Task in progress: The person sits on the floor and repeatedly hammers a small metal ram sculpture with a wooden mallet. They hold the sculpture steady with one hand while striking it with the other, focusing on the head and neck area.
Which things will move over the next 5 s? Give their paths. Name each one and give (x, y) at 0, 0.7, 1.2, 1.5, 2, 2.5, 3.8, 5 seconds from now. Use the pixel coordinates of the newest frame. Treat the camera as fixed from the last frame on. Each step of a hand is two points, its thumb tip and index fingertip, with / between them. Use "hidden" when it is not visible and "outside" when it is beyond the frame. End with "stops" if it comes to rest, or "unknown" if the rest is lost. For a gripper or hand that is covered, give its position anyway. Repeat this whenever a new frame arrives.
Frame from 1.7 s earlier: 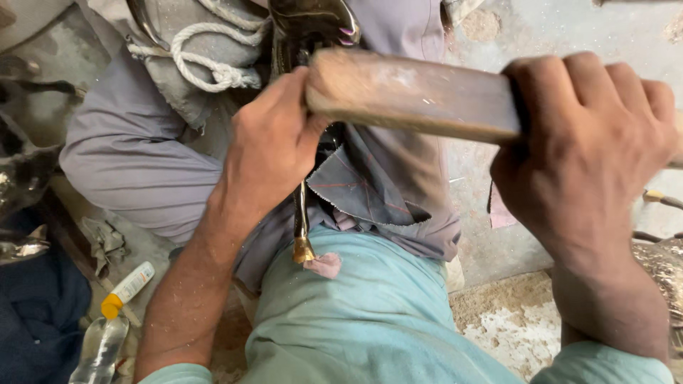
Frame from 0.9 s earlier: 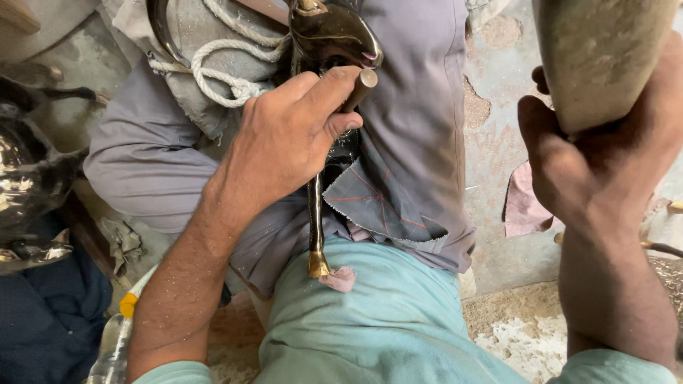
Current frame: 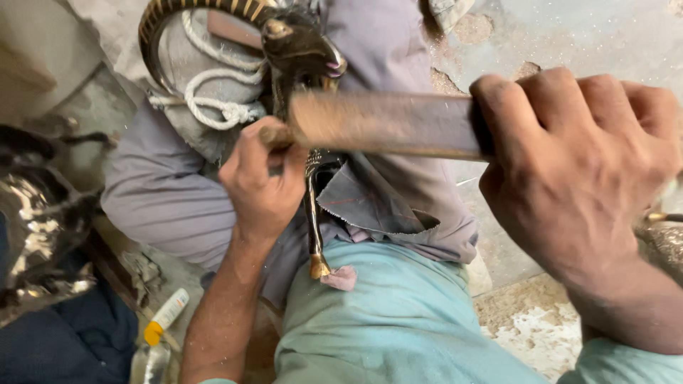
wooden mallet: (454, 126) (498, 124) (468, 128) (463, 115) (593, 76) (479, 92) (475, 117) (509, 111)
metal chisel: (282, 139) (353, 137) (351, 135) (349, 134) (341, 128) (346, 133) (341, 131) (339, 129)
left hand: (303, 135)/(281, 119) (355, 151)/(363, 124) (351, 151)/(355, 123) (346, 152)/(351, 125) (350, 144)/(350, 118) (353, 146)/(352, 120) (344, 144)/(349, 115) (344, 143)/(345, 119)
right hand: (516, 111)/(503, 101) (482, 148)/(503, 115) (481, 131)/(481, 105) (489, 134)/(487, 100) (497, 107)/(528, 70) (500, 123)/(502, 93) (513, 153)/(517, 111) (504, 129)/(514, 98)

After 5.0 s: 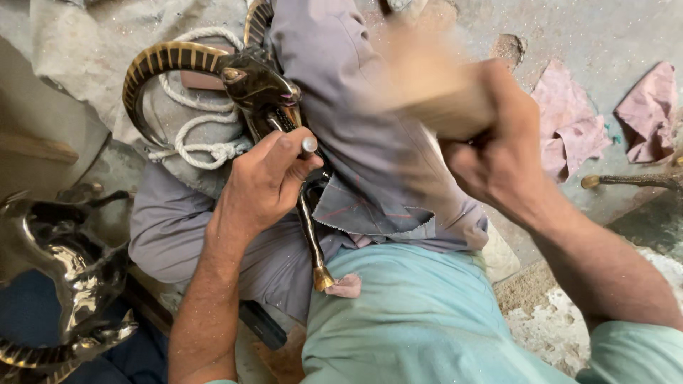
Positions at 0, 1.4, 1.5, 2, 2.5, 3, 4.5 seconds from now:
wooden mallet: (454, 101) (437, 109) (446, 100) (465, 126) (445, 84) (407, 83) (458, 121)
metal chisel: (307, 150) (306, 150) (305, 150) (193, 152) (283, 147) hidden (319, 153)
left hand: (316, 162)/(310, 140) (317, 159)/(307, 138) (313, 158)/(307, 133) (222, 146)/(199, 133) (302, 152)/(274, 126) (299, 154)/(278, 134) (323, 168)/(318, 139)
right hand: (454, 119)/(454, 88) (463, 103)/(447, 84) (465, 113)/(455, 77) (488, 154)/(485, 111) (456, 115)/(467, 69) (435, 73)/(424, 53) (456, 161)/(460, 120)

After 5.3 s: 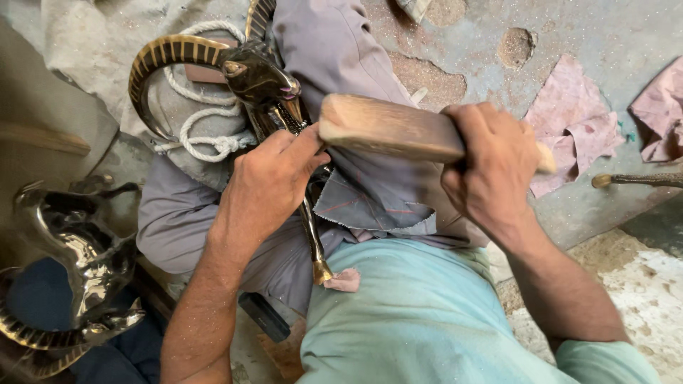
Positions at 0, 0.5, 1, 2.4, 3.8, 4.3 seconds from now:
wooden mallet: (429, 135) (481, 114) (427, 106) (431, 114) (311, 149) (351, 138)
metal chisel: (324, 141) (326, 141) (294, 152) hidden hidden hidden
left hand: (327, 158)/(323, 126) (322, 160)/(322, 127) (310, 155)/(293, 135) (300, 153)/(294, 134) (303, 178)/(287, 167) (298, 179)/(290, 169)
right hand: (454, 157)/(447, 121) (456, 147)/(462, 120) (468, 123)/(443, 66) (471, 94)/(436, 75) (340, 131)/(296, 103) (348, 134)/(328, 98)

